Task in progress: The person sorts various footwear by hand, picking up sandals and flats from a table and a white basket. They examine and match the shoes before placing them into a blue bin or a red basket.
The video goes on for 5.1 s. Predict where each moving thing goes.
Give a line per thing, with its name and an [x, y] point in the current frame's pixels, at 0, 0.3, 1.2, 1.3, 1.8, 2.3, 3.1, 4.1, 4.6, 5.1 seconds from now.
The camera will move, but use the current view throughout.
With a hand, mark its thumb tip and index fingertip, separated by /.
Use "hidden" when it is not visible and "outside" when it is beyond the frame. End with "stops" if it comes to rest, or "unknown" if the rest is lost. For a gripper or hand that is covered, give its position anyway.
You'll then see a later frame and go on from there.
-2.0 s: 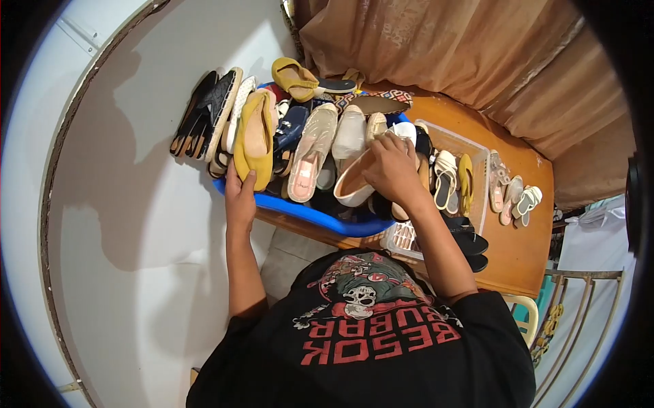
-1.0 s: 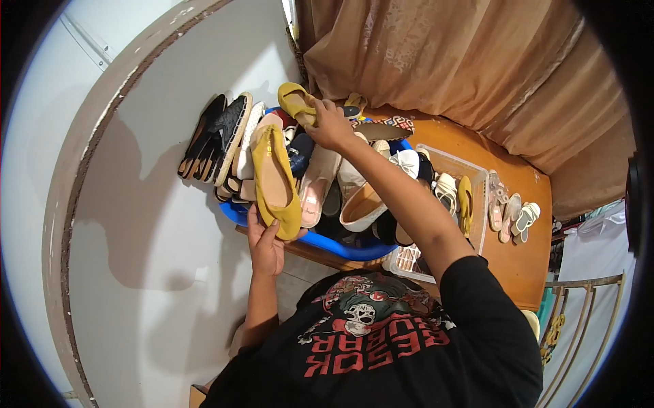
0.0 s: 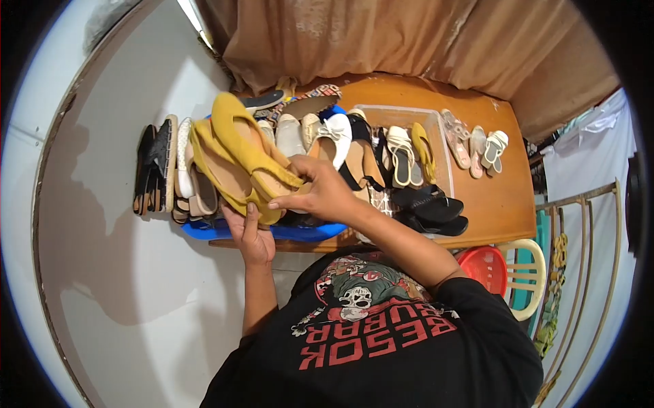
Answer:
mustard yellow flat: [223, 171] [338, 151] [393, 159] stops
mustard yellow slingback flat: [253, 148] [372, 125] [394, 139] [388, 138] [396, 139] stops
white ballet flat with bow: [329, 145] [329, 145] [329, 145] [329, 145] [329, 145] [320, 163] [271, 143] [283, 144] stops
black slingback flat: [354, 158] [354, 158] [354, 158] [354, 158] [354, 158] [354, 158] [347, 164] [339, 173] [385, 187] [464, 182]
black slingback flat: [374, 161] [374, 161] [374, 161] [374, 161] [374, 161] [374, 161] [374, 161] [317, 185] [349, 157] [421, 206]
left hand: [250, 203]/[232, 184] [344, 193]/[331, 162] [406, 176]/[396, 167] [406, 186]/[395, 174] [389, 237]/[381, 211] [316, 210]/[304, 191] [273, 194]/[267, 182] [322, 202]/[319, 198] [354, 195]/[346, 184] [407, 223]/[403, 221]
right hand: [276, 206]/[295, 183] [384, 213]/[394, 186] [422, 158]/[419, 136] [415, 163]/[411, 144] [421, 165]/[417, 153] [363, 188]/[367, 167] [347, 191]/[364, 157] [345, 200]/[356, 169] [413, 211]/[405, 175] [483, 195]/[471, 171]

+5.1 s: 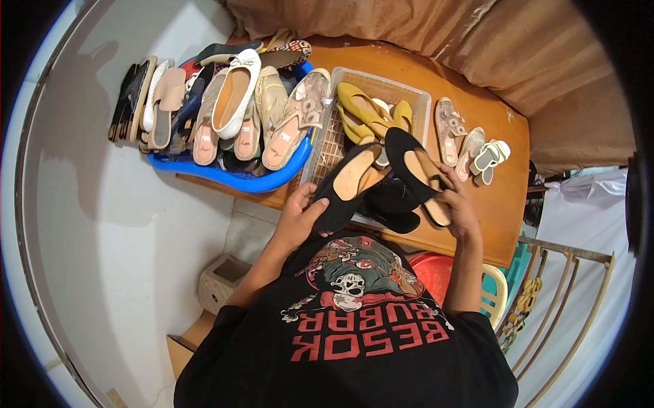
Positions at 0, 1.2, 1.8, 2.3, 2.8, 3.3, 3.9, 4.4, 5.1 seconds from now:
white ballet flat with bow: [236, 94] [236, 94] [236, 94] [236, 94] [236, 94] [236, 94] [236, 94] [236, 94] [199, 89]
black slingback flat: [419, 175] [341, 170] [324, 166] stops
black slingback flat: [347, 186] [328, 176] [324, 179] stops
sheer espadrille mule with flowers: [296, 118] [296, 118] [296, 118] [296, 112] [307, 117] [303, 101] [307, 120] [290, 107] [240, 142]
cream-gold espadrille mule: [271, 102] [271, 102] [271, 102] [268, 101] [282, 100] [275, 86] [275, 120] [256, 146] [256, 146]
left hand: [325, 199]/[325, 196] [332, 219]/[326, 195] [258, 183]/[258, 170] [278, 143]/[258, 123] [278, 138]/[264, 116] [276, 118]/[255, 88] [274, 131]/[265, 107] [216, 146]/[212, 124] [194, 129]/[183, 123]
right hand: [436, 198]/[433, 166] [352, 206]/[356, 194] [335, 159]/[336, 151] [279, 153]/[301, 126] [286, 155]/[315, 130] [288, 132]/[309, 108] [316, 145]/[311, 128] [299, 128]/[305, 112] [273, 126]/[284, 90]

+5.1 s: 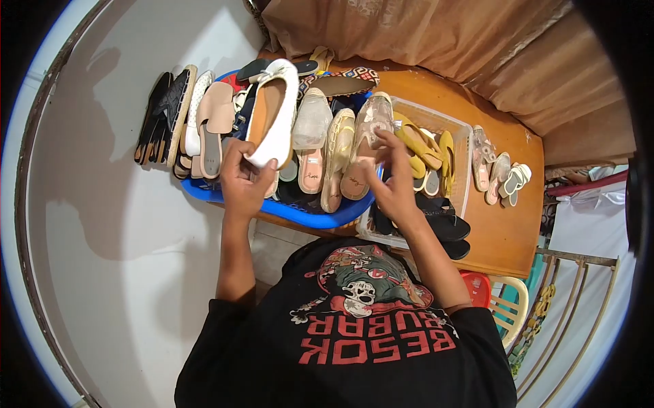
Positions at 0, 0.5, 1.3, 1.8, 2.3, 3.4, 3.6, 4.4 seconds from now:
white ballet flat with bow: [272, 114] [363, 136] [371, 139] [371, 139] [371, 139] [371, 139] [371, 139] [364, 146]
patterned beige mesh espadrille mule: [270, 184] [270, 184] [269, 147] [275, 123] [290, 128] [419, 211] [412, 221] [412, 228]
plain whitish mesh espadrille mule: [311, 138] [311, 138] [308, 143] [317, 112] [413, 114] [448, 211] [437, 204] [436, 212]
left hand: [275, 163]/[261, 155] [288, 184]/[278, 159] [259, 146]/[261, 136] [258, 131]/[254, 121] [266, 125]/[268, 117] [412, 212]/[406, 197] [411, 225]/[397, 194] [370, 195]/[357, 176]
right hand: [371, 168]/[386, 132] [373, 182]/[360, 157] [312, 138]/[312, 127] [347, 102]/[342, 95] [431, 120]/[422, 110] [452, 208]/[453, 196] [435, 226]/[442, 198] [382, 186]/[386, 169]

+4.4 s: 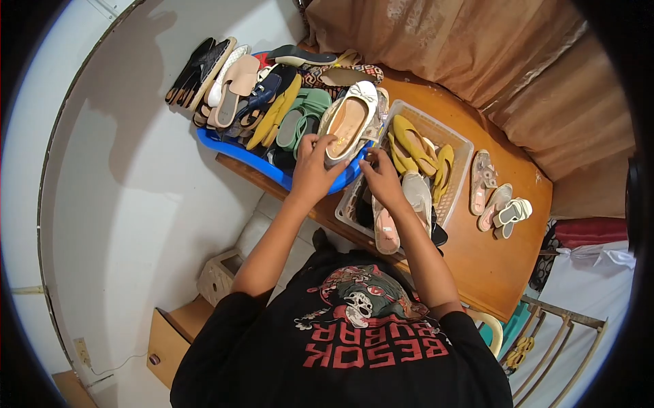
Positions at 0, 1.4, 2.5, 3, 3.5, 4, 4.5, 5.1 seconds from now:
white ballet flat with bow: [348, 122] [350, 132] [309, 108] [301, 116] stops
sheer espadrille mule with flowers: [377, 117] [377, 117] [377, 117] [363, 131] [364, 127] [407, 102] [460, 179] [449, 184]
cream-gold espadrille mule: [330, 117] [330, 117] [330, 117] [325, 134] [332, 132] [371, 114] [433, 163] [426, 164]
left hand: [343, 164]/[334, 143] [286, 148]/[280, 131] [293, 154]/[291, 116] [308, 174]/[300, 162] [318, 163]/[313, 158] [364, 156]/[363, 151] [439, 184]/[438, 191] [419, 185]/[420, 178]
right hand: [360, 165]/[370, 152] [307, 122]/[309, 114] [297, 142]/[304, 129] [338, 155]/[374, 142] [338, 158]/[374, 140] [394, 152]/[425, 135] [469, 197]/[475, 188] [450, 216]/[470, 205]

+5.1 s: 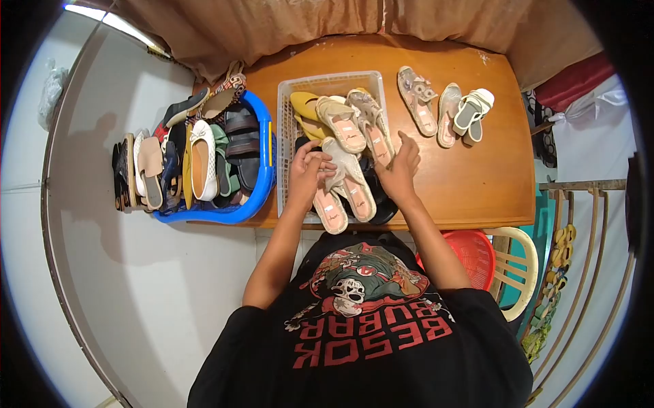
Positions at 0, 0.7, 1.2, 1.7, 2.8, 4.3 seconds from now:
sheer espadrille mule with flowers: [372, 125] [372, 125] [372, 125] [372, 125] [372, 125] [440, 136]
cream-gold espadrille mule: [340, 123] [340, 123] [340, 123] [340, 123] [340, 123] [404, 131]
patterned beige mesh espadrille mule: [327, 204] [316, 194] [312, 175] [431, 157] [408, 155] [395, 149]
plain whitish mesh espadrille mule: [348, 178] [321, 168] [335, 164] [456, 156] [425, 171] [424, 183]
left hand: [320, 157]/[321, 147] [319, 208]/[302, 187] [316, 195]/[316, 178] [434, 176]/[431, 164] [431, 166]/[409, 153] [408, 169]/[404, 154]
right hand: [381, 163]/[398, 138] [339, 194]/[338, 168] [346, 195]/[355, 166] [463, 180]/[471, 167] [430, 181]/[442, 162] [440, 186]/[441, 174]

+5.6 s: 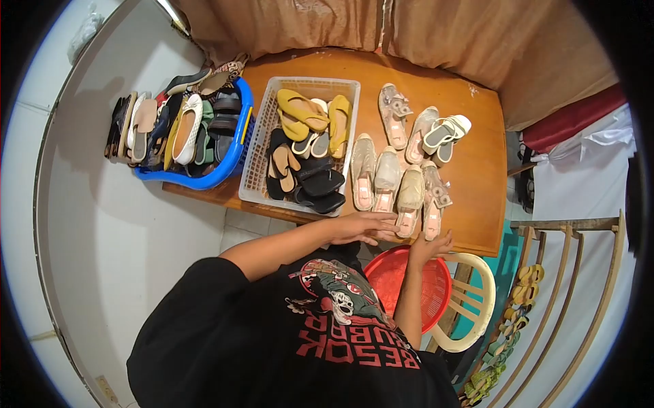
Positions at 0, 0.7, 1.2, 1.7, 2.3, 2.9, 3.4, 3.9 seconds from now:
pair of black flip-flops: [319, 188] [326, 185] [327, 187] [345, 192] [333, 166] [370, 164] [431, 202] [479, 166]
left hand: [386, 224]/[394, 214] [305, 202]/[310, 178] [300, 195]/[299, 180] [293, 157]/[306, 166] [272, 126]/[312, 139] [342, 197]/[349, 171] [408, 225]/[421, 205] [451, 197]/[459, 183]
right hand: [424, 233]/[452, 231] [322, 181]/[335, 185] [330, 188]/[335, 184] [357, 209]/[372, 194] [333, 203]/[346, 189] [359, 200]/[371, 188] [427, 231]/[427, 215] [478, 192]/[477, 184]

